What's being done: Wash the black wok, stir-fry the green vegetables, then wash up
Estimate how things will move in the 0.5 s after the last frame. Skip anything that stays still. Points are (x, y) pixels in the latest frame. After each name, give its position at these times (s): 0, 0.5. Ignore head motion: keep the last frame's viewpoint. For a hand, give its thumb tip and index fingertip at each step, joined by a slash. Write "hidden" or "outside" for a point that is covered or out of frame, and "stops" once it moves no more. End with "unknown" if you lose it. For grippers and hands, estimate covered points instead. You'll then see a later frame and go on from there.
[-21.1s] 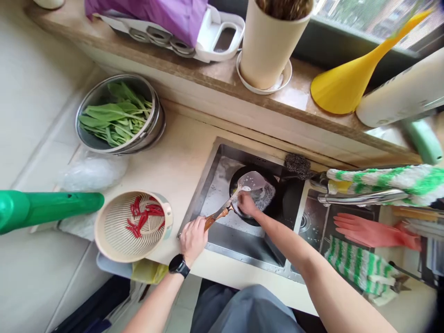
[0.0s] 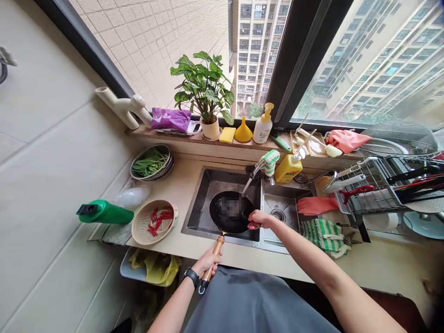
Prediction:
right hand: (246, 222)/(249, 218) (244, 240)/(244, 231)

